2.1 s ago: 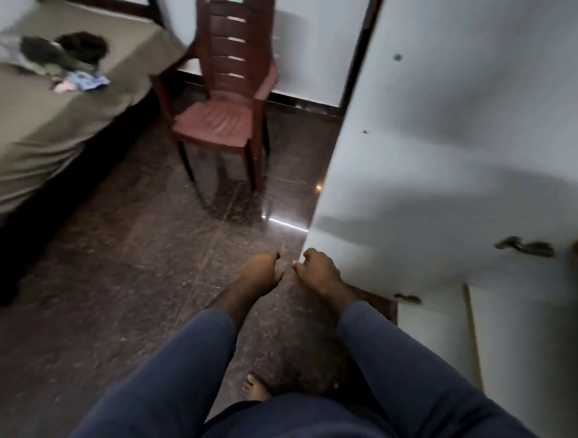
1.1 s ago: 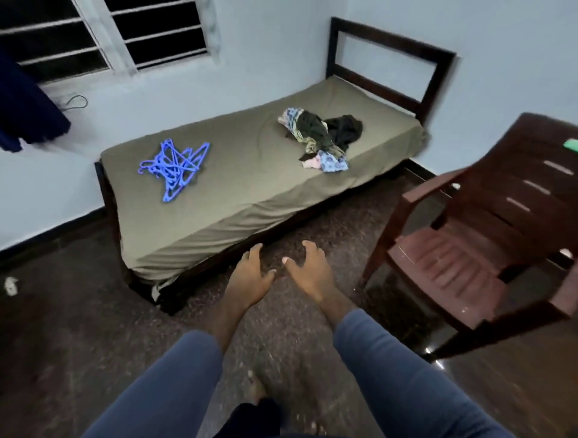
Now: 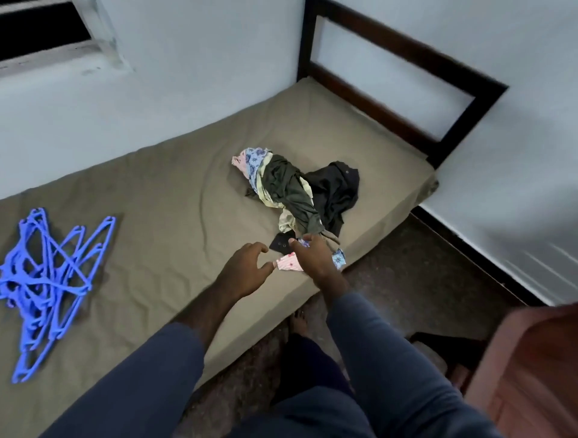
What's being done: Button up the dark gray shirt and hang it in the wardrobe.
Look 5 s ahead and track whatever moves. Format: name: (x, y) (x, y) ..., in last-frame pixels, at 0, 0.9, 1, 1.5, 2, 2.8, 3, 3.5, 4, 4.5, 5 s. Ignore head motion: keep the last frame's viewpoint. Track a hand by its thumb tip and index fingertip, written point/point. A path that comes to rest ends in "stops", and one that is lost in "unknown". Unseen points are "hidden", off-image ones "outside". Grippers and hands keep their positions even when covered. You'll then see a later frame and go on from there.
dark gray button-up shirt: (334, 191) (334, 191) (334, 191) (332, 183) (322, 160) (302, 151) (273, 138) (176, 152) (185, 257) (209, 288) (202, 303)
dark green shirt: (289, 188) (282, 178) (272, 176) (279, 173) (277, 164) hidden hidden hidden (273, 183) stops
left hand: (274, 264)/(266, 252) (272, 209)/(267, 218) (262, 215)/(264, 216) (273, 221)/(273, 224) (289, 171)/(280, 184) (282, 122)/(284, 123) (260, 71)/(271, 93) (59, 75)/(68, 82) (122, 202)/(118, 201) (102, 249)/(107, 239) (186, 219)/(200, 216)
right hand: (289, 240)/(299, 239) (264, 210)/(265, 208) (252, 204)/(253, 206) (324, 188)/(336, 194) (299, 181)/(302, 173) (313, 123)/(309, 119) (279, 86)/(268, 76) (226, 121)/(215, 105) (222, 209)/(216, 208) (285, 263)/(292, 241) (246, 283)/(258, 260)

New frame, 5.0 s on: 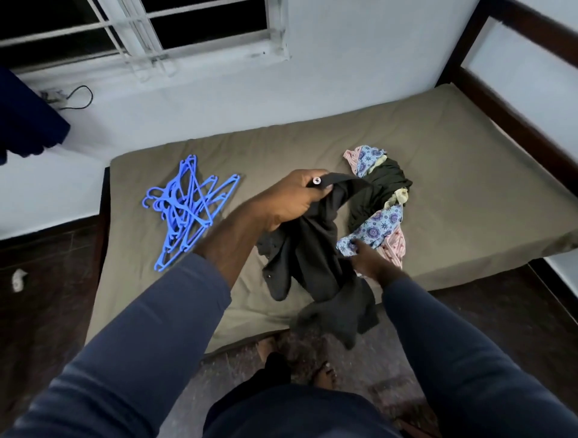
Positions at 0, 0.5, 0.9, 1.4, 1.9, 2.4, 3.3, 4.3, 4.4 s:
dark gray button-up shirt: (316, 257) (364, 262) (356, 274) (303, 217) (293, 218) (286, 212) (286, 212) (293, 205) (293, 205)
blue plastic hanger: hidden hidden hidden (185, 187) (185, 187) (186, 186) (292, 171) (323, 183) (317, 181)
left hand: (325, 190)/(337, 191) (299, 247)/(297, 235) (270, 247)/(285, 247) (272, 157)/(265, 155) (261, 239)/(256, 232) (217, 218)/(204, 211) (265, 214)/(270, 213) (263, 229)/(263, 222) (269, 235)/(270, 226)
right hand: (337, 262)/(350, 247) (463, 253)/(492, 238) (439, 287)/(430, 284) (337, 167)/(345, 161) (280, 237)/(292, 234) (235, 231)/(241, 222) (290, 195)/(288, 197) (317, 204)/(316, 205) (308, 201)/(307, 202)

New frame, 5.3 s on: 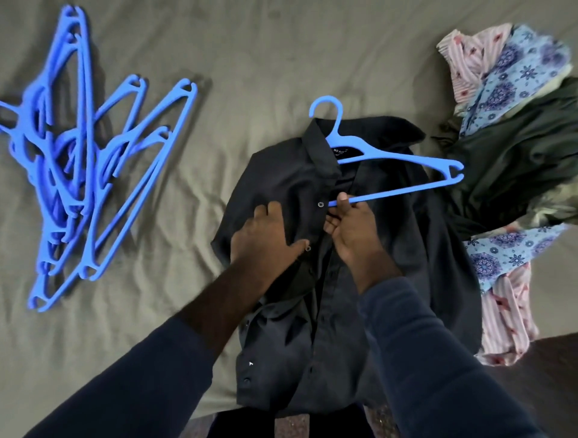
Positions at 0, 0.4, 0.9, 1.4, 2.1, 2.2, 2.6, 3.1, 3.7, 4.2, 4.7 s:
dark gray button-up shirt: (339, 266) (336, 261) (328, 269) (330, 274) (339, 264) (334, 264) (321, 264) (317, 266) (315, 268) stops
blue plastic hanger: (348, 167) (367, 164) (322, 167) (317, 174) (313, 181) (311, 170) (312, 180) stops
left hand: (307, 237)/(277, 210) (242, 211)/(221, 213) (202, 218)/(189, 207) (315, 204)/(309, 199) (295, 212)/(295, 211) (301, 199)/(300, 199) (287, 202)/(275, 191) (275, 260)/(273, 256) (292, 233)/(283, 225) (298, 235)/(293, 237) (292, 245)/(300, 244)
right hand: (339, 195)/(337, 198) (357, 190)/(355, 193) (316, 193)/(313, 196) (329, 219)/(357, 212) (447, 187)/(446, 199) (348, 232)/(363, 251) (328, 243)/(345, 246) (345, 241)/(352, 225) (333, 245)/(329, 236) (322, 230)/(325, 232) (300, 252)/(307, 257)

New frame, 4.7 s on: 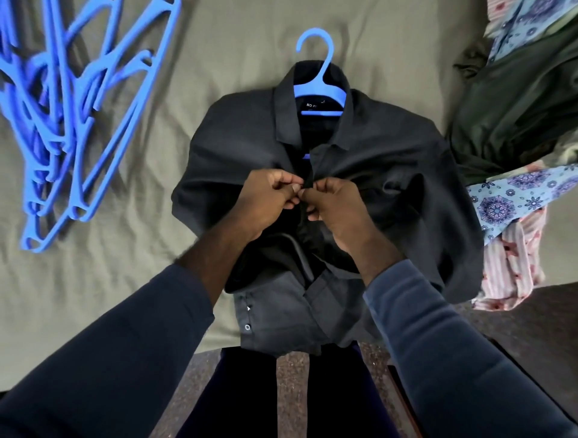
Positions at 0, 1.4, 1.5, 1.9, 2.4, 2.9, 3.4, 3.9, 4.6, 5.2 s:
left hand: (292, 187)/(300, 184) (282, 159)/(285, 154) (275, 175)/(280, 174) (277, 208)/(276, 202) (289, 213)/(289, 211) (289, 209)/(292, 206) (299, 196)/(298, 199) (270, 189)/(255, 182) (260, 222)/(253, 217) (296, 264)/(296, 261)
right hand: (301, 194)/(307, 198) (317, 164)/(317, 172) (300, 193)/(310, 198) (293, 215)/(305, 206) (297, 210)/(303, 216) (305, 215)/(296, 218) (308, 197)/(313, 205) (314, 230)/(309, 229) (307, 209)/(310, 214) (310, 272)/(309, 277)

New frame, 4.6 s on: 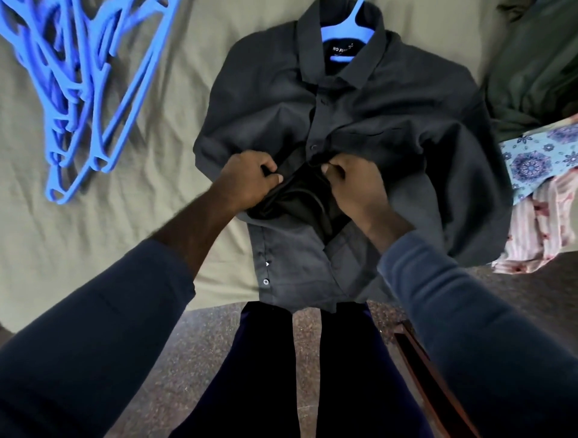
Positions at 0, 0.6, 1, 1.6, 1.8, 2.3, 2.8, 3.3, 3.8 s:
dark gray button-up shirt: (341, 152) (346, 155) (350, 159) (351, 160) (349, 161) (346, 158) (346, 153) (341, 151) (342, 148)
left hand: (281, 177)/(273, 173) (322, 212)/(323, 209) (322, 207)/(327, 211) (324, 210)/(328, 215) (323, 211)/(329, 217) (330, 181)/(334, 198) (324, 86)/(323, 97) (299, 161)/(288, 148) (315, 152)/(316, 152)
right hand: (329, 165)/(332, 171) (335, 221)/(335, 225) (337, 214)/(334, 227) (334, 212)/(334, 220) (338, 214)/(335, 223) (336, 194)/(337, 199) (343, 140)/(354, 140) (321, 175)/(335, 156) (401, 133)/(403, 129)

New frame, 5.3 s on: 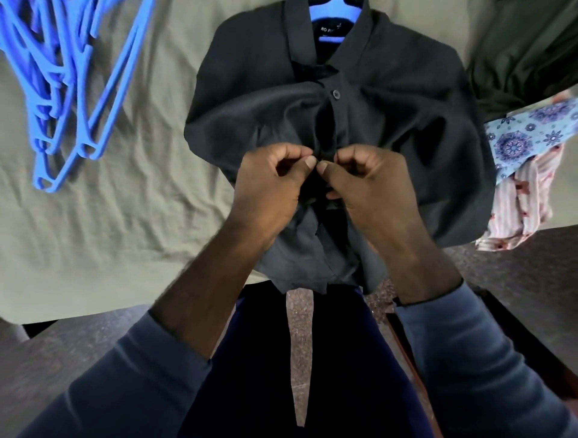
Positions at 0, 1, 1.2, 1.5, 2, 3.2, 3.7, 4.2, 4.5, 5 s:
dark gray button-up shirt: (330, 137) (331, 140) (332, 138) (334, 137) (334, 138) (331, 158) (334, 159) (337, 156) stops
left hand: (310, 158)/(314, 151) (318, 148)/(320, 146) (317, 106)/(318, 110) (312, 88)/(311, 89) (320, 164)/(310, 170) (306, 205)/(310, 211) (308, 207)/(315, 211) (318, 191)/(321, 200) (322, 193)/(322, 189) (330, 154)/(328, 152)
right hand: (322, 163)/(325, 177) (333, 150)/(336, 156) (327, 150)/(336, 139) (339, 159)/(343, 156) (375, 129)/(371, 149) (317, 213)/(317, 224) (321, 217)/(319, 222) (318, 205)/(325, 211) (332, 199)/(335, 209) (332, 200)/(336, 195)

